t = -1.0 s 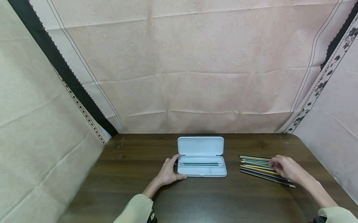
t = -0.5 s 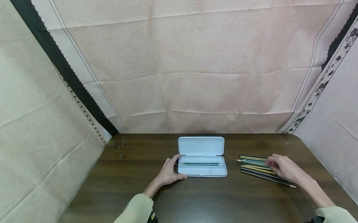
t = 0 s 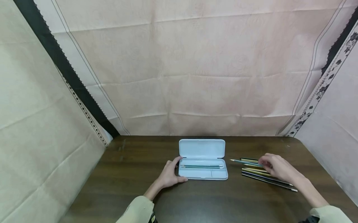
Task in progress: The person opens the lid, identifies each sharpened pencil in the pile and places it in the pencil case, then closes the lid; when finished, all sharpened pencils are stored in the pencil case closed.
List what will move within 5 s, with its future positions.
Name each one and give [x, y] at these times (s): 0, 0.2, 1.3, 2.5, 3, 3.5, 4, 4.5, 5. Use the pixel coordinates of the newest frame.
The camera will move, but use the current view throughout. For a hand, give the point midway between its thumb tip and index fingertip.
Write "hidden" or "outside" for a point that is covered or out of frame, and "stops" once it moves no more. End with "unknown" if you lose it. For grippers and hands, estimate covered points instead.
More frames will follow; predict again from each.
teal pencil: [252, 164] [248, 162] [226, 163] [207, 165] [202, 165] stops
right hand: [260, 166] [255, 164] [234, 165] [217, 166] [212, 166] [208, 165] [206, 165] [217, 163] [248, 162]

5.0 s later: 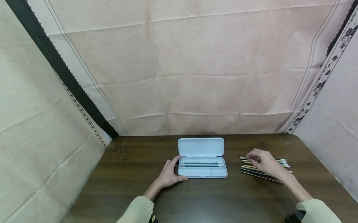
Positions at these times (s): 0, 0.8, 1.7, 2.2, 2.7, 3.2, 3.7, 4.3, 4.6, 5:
yellow pencil: [252, 167] [252, 167] [264, 168] [264, 168] [264, 167] [262, 166] [257, 165] [250, 164] [245, 163] [238, 163]
right hand: [247, 160] [272, 168] [276, 170] [275, 170] [275, 170] [272, 168] [267, 167] [258, 166] [253, 165] [246, 164]

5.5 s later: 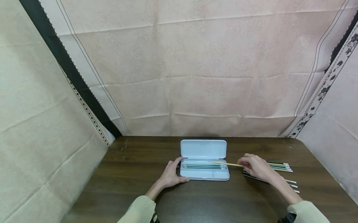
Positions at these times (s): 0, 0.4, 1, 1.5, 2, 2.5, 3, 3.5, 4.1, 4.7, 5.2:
yellow pencil: [231, 164] [224, 164] [215, 163] [208, 163] [204, 163] stops
yellow pencil: [276, 169] [276, 169] [276, 169] [276, 169] [276, 169] [276, 169] [276, 169] [276, 169] [276, 169] [267, 167] [266, 167]
right hand: [239, 166] [232, 166] [224, 165] [217, 164] [213, 164] [211, 163] [223, 161] [256, 164] [274, 170] [278, 171] [278, 171]

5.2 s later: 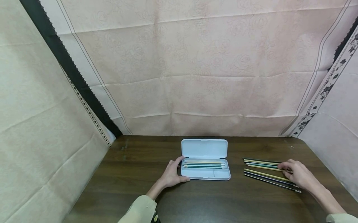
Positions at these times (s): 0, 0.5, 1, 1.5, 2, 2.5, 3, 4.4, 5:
yellow pencil: [269, 168] [269, 169] [268, 169] [265, 168] [256, 166] [245, 165] [234, 165] [209, 164] [204, 166]
right hand: [280, 171] [280, 172] [280, 172] [274, 171] [265, 169] [253, 167] [243, 167] [220, 167] [216, 167]

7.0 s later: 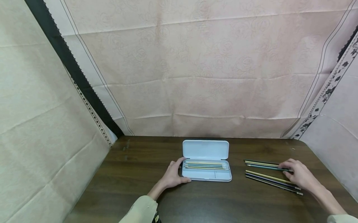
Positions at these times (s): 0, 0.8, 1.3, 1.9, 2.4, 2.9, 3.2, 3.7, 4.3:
teal pencil: [270, 168] [269, 169] [270, 170] [270, 172] [268, 172] [264, 172] [261, 172] [257, 172] [248, 171]
right hand: [280, 171] [281, 172] [281, 173] [281, 173] [278, 172] [274, 171] [271, 170] [266, 169] [258, 168]

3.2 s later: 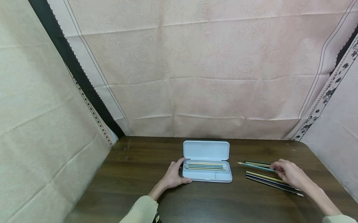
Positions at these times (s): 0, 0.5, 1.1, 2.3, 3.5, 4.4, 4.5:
teal pencil: [261, 168] [256, 167] [248, 166] [228, 165] [211, 165] [206, 166] [206, 166]
right hand: [272, 171] [266, 170] [259, 168] [239, 167] [224, 167] [217, 167] [217, 167]

